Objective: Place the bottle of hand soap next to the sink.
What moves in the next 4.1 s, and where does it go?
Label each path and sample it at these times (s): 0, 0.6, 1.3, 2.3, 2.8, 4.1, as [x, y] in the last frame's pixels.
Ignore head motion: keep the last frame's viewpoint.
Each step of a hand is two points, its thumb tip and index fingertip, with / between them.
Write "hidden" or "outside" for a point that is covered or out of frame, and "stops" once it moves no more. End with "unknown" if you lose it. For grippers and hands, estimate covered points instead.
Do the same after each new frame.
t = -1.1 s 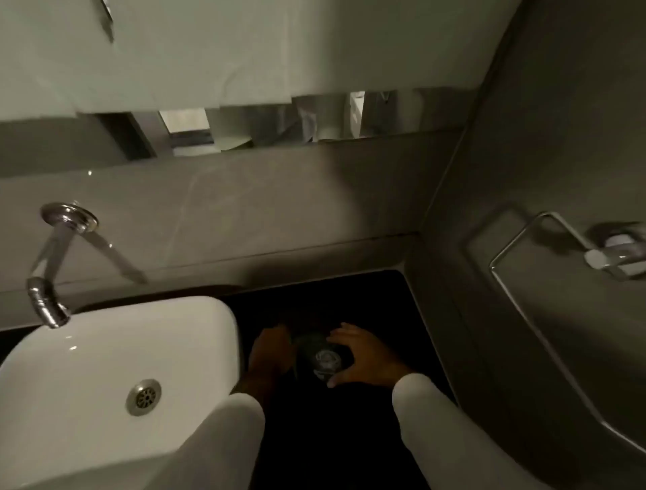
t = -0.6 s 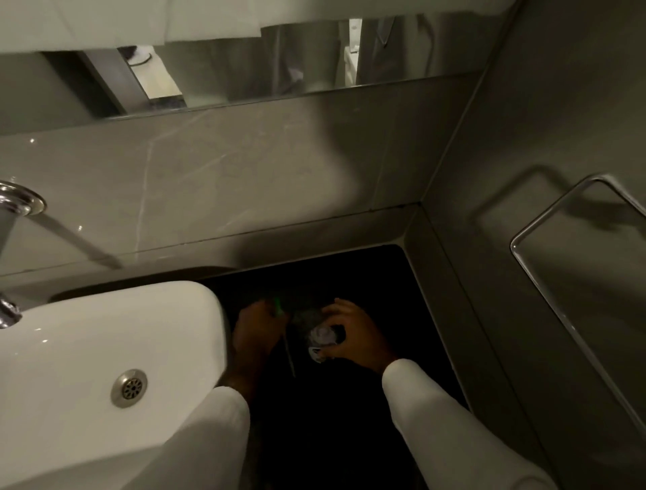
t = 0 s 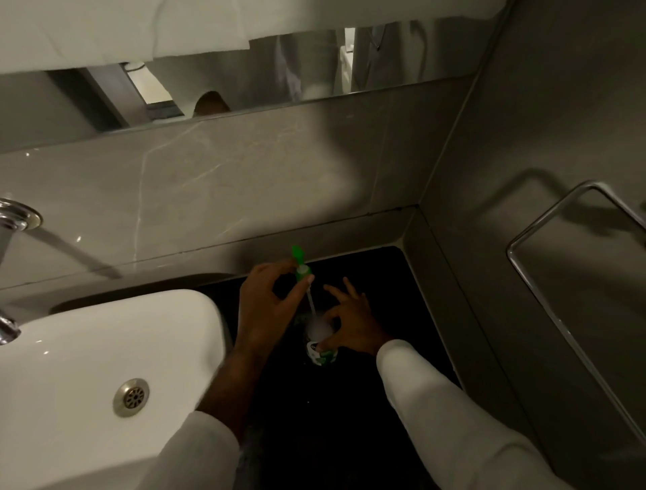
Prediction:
green soap pump with dip tube: [302, 269] [317, 301] [319, 318] [327, 318] [324, 322] [322, 338]
left hand: [310, 281]/[301, 267] [314, 320]/[315, 303] [331, 334]/[311, 298] [333, 329]/[322, 321] [322, 337]/[325, 316] [329, 325]/[317, 326]
right hand: [319, 345]/[322, 331] [315, 347]/[322, 332] [317, 346]/[321, 310] [320, 348]/[322, 318] [323, 351]/[322, 327] [320, 358]/[321, 334]

